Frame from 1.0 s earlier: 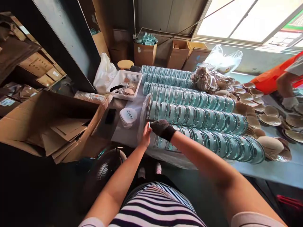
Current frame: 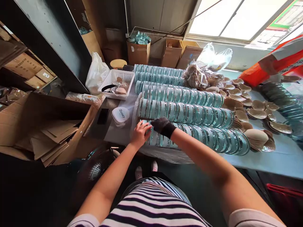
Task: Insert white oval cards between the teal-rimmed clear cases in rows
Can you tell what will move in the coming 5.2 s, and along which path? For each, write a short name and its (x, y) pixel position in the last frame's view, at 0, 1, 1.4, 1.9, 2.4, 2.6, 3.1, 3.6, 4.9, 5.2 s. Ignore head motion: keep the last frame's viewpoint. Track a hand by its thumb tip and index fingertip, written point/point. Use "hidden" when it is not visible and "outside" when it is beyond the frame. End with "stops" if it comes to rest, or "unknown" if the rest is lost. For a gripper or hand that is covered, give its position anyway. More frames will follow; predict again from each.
left hand: (150, 132)/(152, 126) (162, 139)/(163, 129) (162, 139)/(163, 129) (172, 141)/(173, 129) (171, 142)/(172, 130) (173, 142)/(174, 130) (183, 145)/(185, 130) (184, 145)/(186, 131) (204, 150)/(206, 134) (205, 148)/(205, 134)
right hand: (153, 128)/(153, 127) (163, 123)/(161, 122) (164, 151)/(162, 150) (174, 125)/(173, 124) (173, 153)/(170, 152) (178, 146)/(176, 145) (183, 127)/(182, 126) (188, 149)/(185, 150) (209, 132)/(208, 132) unknown

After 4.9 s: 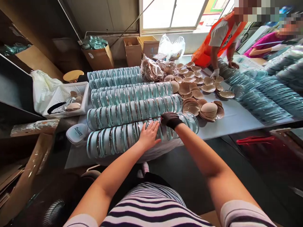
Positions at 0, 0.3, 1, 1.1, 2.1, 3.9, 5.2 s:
left hand: (160, 140)/(158, 124) (161, 138)/(159, 124) (171, 135)/(168, 121) (171, 135)/(169, 121) (180, 134)/(179, 121) (189, 131)/(185, 118) unknown

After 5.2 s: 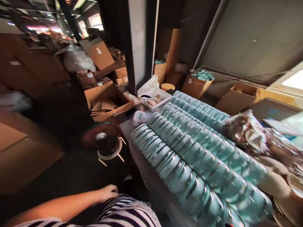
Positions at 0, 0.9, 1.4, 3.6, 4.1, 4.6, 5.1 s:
stack of white oval cards: (140, 117) (142, 119) (142, 119) (153, 140) (155, 149) (153, 157) (156, 155)

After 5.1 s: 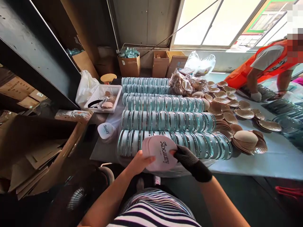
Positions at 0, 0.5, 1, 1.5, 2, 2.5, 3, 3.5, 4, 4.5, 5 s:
stack of white oval cards: (159, 153) (160, 151) (160, 152) (206, 133) (218, 133) (215, 132) (216, 132) (220, 133) (211, 129) (206, 128) (208, 129)
white oval printed card: (163, 153) (164, 151) (165, 151) (251, 175) (230, 160) (227, 154) (221, 151) hidden hidden hidden hidden
white oval printed card: hidden hidden hidden (208, 132) (222, 130) (218, 129) (219, 130) (224, 131) (249, 150) (217, 155) (216, 151)
left hand: (155, 160)/(157, 153) (155, 153)/(156, 146) (160, 154)/(157, 146) (205, 134)/(203, 129) (217, 134)/(213, 129) (214, 133)/(210, 128) (215, 133)/(211, 129) (221, 136)/(215, 130) (212, 132)/(207, 127) (206, 131)/(203, 127) (207, 132)/(204, 127)
right hand: (170, 153)/(166, 152) (173, 146)/(166, 142) (172, 159)/(170, 153) (263, 184)/(255, 182) (236, 162)/(234, 161) (233, 157)/(230, 158) (223, 157)/(220, 158) unknown

